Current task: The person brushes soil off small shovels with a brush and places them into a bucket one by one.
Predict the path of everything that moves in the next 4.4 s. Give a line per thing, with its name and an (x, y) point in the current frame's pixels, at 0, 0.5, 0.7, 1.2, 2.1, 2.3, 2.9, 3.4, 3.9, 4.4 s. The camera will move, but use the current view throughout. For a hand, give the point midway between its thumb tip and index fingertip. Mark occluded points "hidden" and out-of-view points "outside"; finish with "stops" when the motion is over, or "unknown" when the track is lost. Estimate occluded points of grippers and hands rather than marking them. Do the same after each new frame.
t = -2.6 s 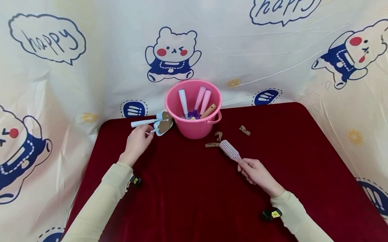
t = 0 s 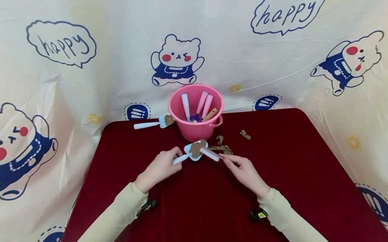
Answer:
light blue pointed shovel: (188, 155) (198, 156) stops
left hand: (175, 161) (188, 160) stops

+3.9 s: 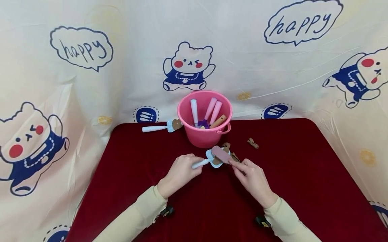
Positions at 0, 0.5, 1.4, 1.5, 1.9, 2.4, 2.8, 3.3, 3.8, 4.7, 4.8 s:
right hand: (226, 165) (227, 166) (229, 165) (227, 167) (229, 167) (229, 172) (228, 173) (229, 172) (228, 172) (229, 172) (232, 170)

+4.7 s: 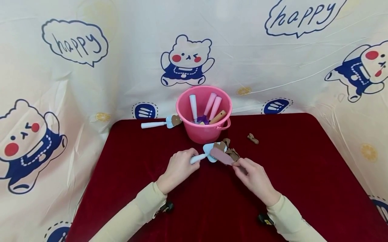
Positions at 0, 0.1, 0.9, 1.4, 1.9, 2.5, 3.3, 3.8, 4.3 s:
pink scrub brush: (226, 159) (230, 156) (220, 162) (223, 158) (223, 159) (226, 157) (225, 160) (239, 152) (223, 167)
right hand: (229, 169) (232, 167) (225, 170) (227, 168) (225, 168) (227, 167) (227, 170) (239, 161) (224, 175)

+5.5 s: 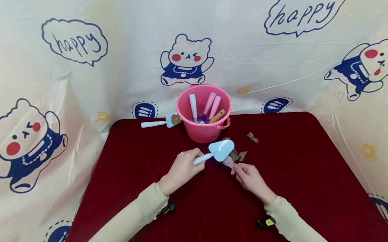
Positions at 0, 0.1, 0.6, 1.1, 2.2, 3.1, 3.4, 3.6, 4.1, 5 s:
pink scrub brush: (229, 162) (226, 164) (228, 163) (234, 158) (238, 156) (241, 151) (243, 151) (242, 153) (244, 156) (240, 157)
light blue pointed shovel: (212, 155) (213, 154) (213, 155) (213, 156) (212, 155) (209, 147) (196, 124) (192, 113) (191, 114) (187, 107)
left hand: (197, 161) (198, 161) (198, 162) (199, 163) (197, 162) (189, 155) (180, 133) (177, 121) (181, 114) (185, 104)
right hand: (228, 170) (227, 172) (227, 170) (229, 166) (235, 165) (241, 161) (243, 162) (243, 164) (244, 167) (240, 169)

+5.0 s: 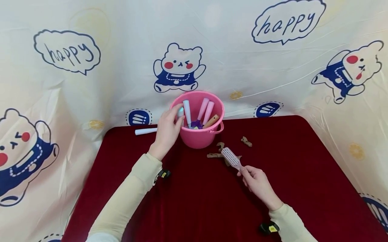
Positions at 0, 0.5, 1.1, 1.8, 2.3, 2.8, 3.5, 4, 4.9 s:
pink scrub brush: (233, 161) (233, 162) (228, 165) (228, 166) (226, 168) (224, 168) (222, 160) (219, 162) (220, 162)
light blue pointed shovel: (181, 113) (194, 115) stops
light blue square shovel: (152, 130) (152, 130) (157, 129) (158, 131) (159, 137) (164, 152) (190, 161) (201, 163) (201, 163)
left hand: (178, 109) (172, 114) (146, 130) (146, 137) (146, 142) (151, 158) (177, 166) (188, 168) (186, 169)
right hand: (234, 172) (233, 173) (229, 176) (229, 178) (227, 179) (225, 179) (225, 164) (221, 172) (221, 173)

